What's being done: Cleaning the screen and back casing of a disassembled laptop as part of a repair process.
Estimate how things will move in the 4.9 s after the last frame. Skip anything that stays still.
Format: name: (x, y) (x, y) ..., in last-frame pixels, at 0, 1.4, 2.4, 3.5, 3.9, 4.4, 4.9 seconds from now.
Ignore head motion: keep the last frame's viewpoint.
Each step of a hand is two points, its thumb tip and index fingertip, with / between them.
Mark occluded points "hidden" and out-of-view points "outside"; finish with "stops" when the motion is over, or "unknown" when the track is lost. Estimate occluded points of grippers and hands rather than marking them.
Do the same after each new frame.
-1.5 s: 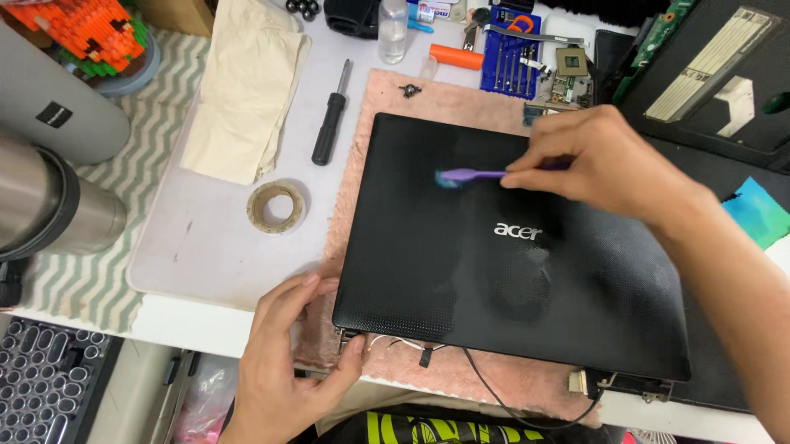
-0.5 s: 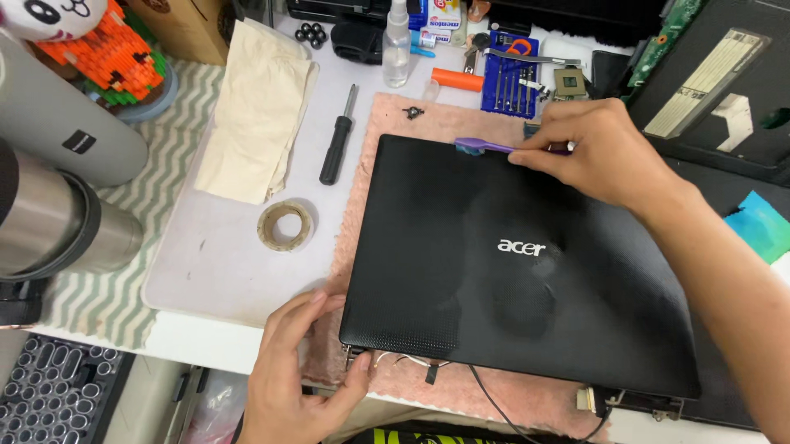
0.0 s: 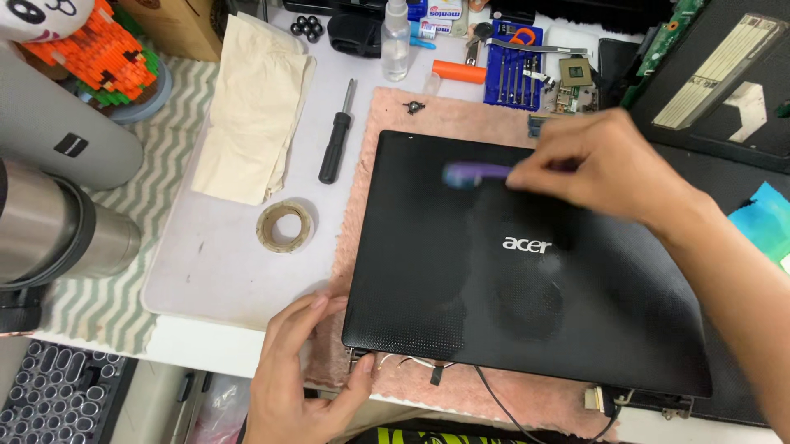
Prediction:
purple toothbrush: (509, 171) (574, 326) (524, 326) (551, 288) (548, 255) (553, 247) (537, 211)
right hand: (513, 183)/(519, 180) (582, 323)/(572, 320) (528, 319)/(523, 316) (551, 293)/(548, 290) (550, 259)/(547, 259) (551, 245)/(553, 242) (535, 208)/(538, 211)

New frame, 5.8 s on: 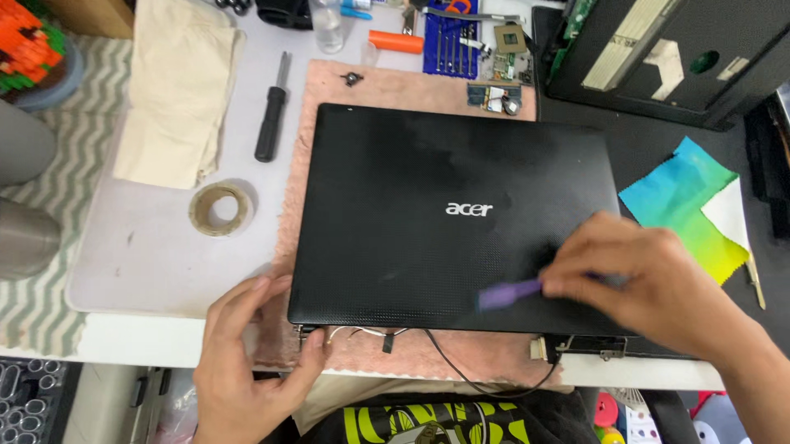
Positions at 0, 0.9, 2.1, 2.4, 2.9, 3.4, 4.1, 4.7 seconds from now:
purple toothbrush: (544, 285) (524, 353) (510, 366) (622, 384) (662, 377) (655, 366) (692, 340) (647, 340)
left hand: (317, 328)/(264, 281) (318, 324)/(252, 270) (284, 304)/(266, 251) (288, 305)/(270, 255) (292, 304)/(277, 255) (307, 305)/(287, 255) stops
right hand: (551, 286)/(540, 281) (533, 366)/(533, 359) (527, 378)/(519, 371) (616, 390)/(620, 388) (657, 382)/(654, 379) (655, 372)/(647, 367) (680, 339)/(677, 336) (637, 339)/(638, 334)

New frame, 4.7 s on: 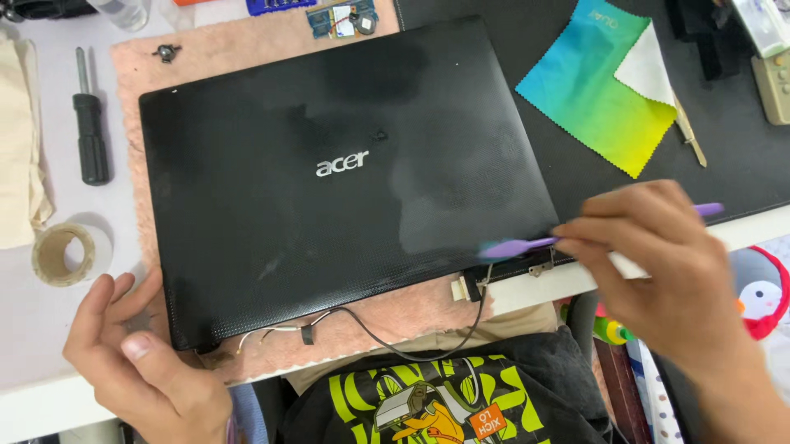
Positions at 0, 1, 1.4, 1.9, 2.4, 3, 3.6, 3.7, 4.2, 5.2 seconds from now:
purple toothbrush: (564, 238) (407, 256) (456, 257) (402, 264) (232, 300) (200, 54) (244, 253) (251, 247) (220, 25) (278, 218)
left hand: (128, 332)/(108, 282) (120, 339)/(97, 282) (75, 381)/(95, 289) (11, 428)/(72, 305) outside/(59, 304) outside/(45, 304) (12, 405)/(57, 294) (13, 406)/(57, 295) (23, 412)/(58, 301) (48, 394)/(74, 297)
right hand: (555, 240)/(554, 235) (410, 253)/(408, 250) (450, 254)/(451, 256) (397, 253)/(394, 256) (222, 300)/(226, 297) (194, 70)/(194, 68) (233, 257)/(237, 253) (241, 253)/(245, 251) (208, 27)/(210, 30) (264, 222)/(272, 223)

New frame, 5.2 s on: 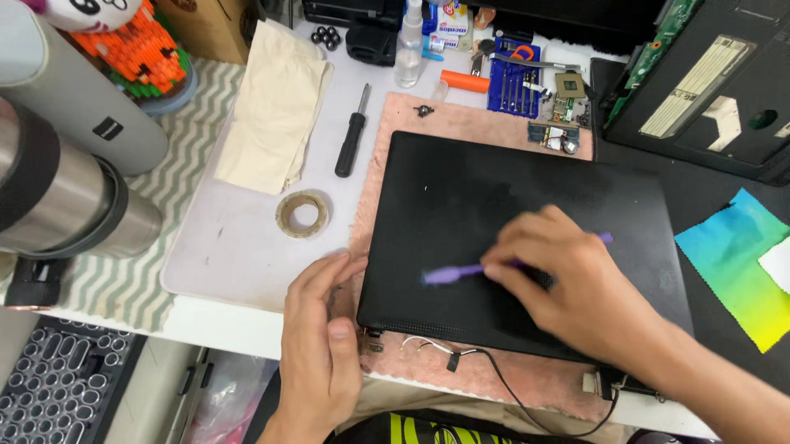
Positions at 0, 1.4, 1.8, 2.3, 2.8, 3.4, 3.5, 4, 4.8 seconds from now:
purple toothbrush: (496, 265) (508, 213) (543, 210) (623, 197) (696, 192) (719, 200) (727, 198) (757, 188) (752, 191)
small clear spray bottle: (410, 49) (410, 49) (410, 49) (409, 37) (406, 101) hidden hidden hidden hidden
left hand: (338, 321)/(345, 258) (415, 181)/(404, 178) (365, 103)/(336, 132) (436, 35)/outside (415, 34)/(424, 8) (509, 160)/(506, 153) (521, 163)/(520, 158) (647, 200)/(651, 193) (637, 245)/(653, 234)
right hand: (487, 264)/(485, 266) (508, 213)/(506, 213) (535, 218)/(530, 216) (633, 201)/(630, 195) (700, 196)/(707, 190) (721, 201)/(728, 199) (730, 199)/(737, 197) (759, 191)/(763, 187) (755, 193)/(759, 191)

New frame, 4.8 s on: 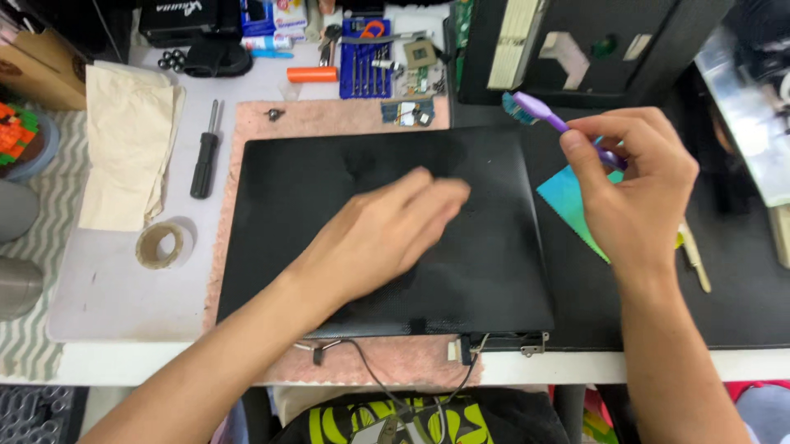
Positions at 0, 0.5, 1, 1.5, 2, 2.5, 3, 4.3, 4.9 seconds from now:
purple toothbrush: (568, 130) (589, 122) (546, 136) (435, 149) (371, 150) (347, 149) (367, 171) (393, 279) (416, 178)
small clear spray bottle: hidden (435, 110) (256, 44) (247, 52) (253, 56) stops
left hand: (447, 211)/(458, 197) (445, 102)/(449, 88) (241, 6)/outside (237, 33)/outside (191, 278)/(182, 236) (276, 347)/(187, 288) (277, 336)/(199, 282) (291, 335)/(207, 283) (290, 335)/(208, 283)
right hand: (572, 131)/(572, 128) (594, 123)/(592, 121) (549, 141)/(550, 137) (437, 152)/(436, 145) (365, 151)/(367, 151) (341, 156)/(346, 159) (358, 187)/(362, 193) (401, 255)/(399, 264) (408, 188)/(406, 194)

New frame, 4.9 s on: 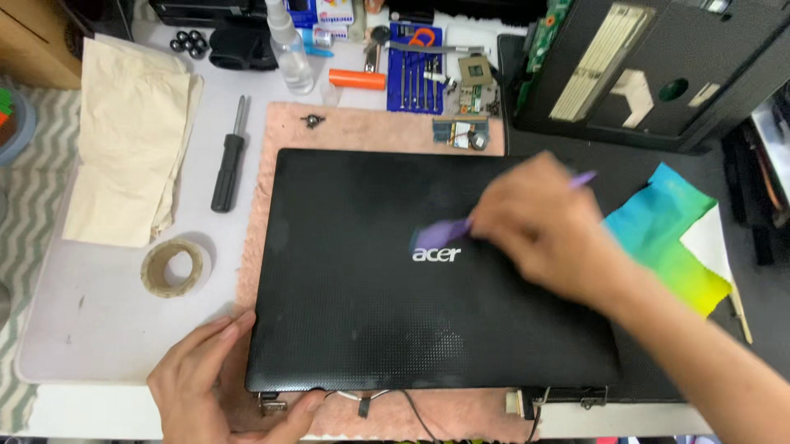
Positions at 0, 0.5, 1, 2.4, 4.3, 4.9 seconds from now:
purple toothbrush: (485, 218) (455, 167) (526, 181) (628, 195) (582, 217) (544, 259)
right hand: (477, 229)/(471, 233) (452, 170)/(449, 169) (531, 181)/(523, 176) (620, 204)/(614, 201) (571, 236)/(565, 239) (547, 262)/(546, 266)

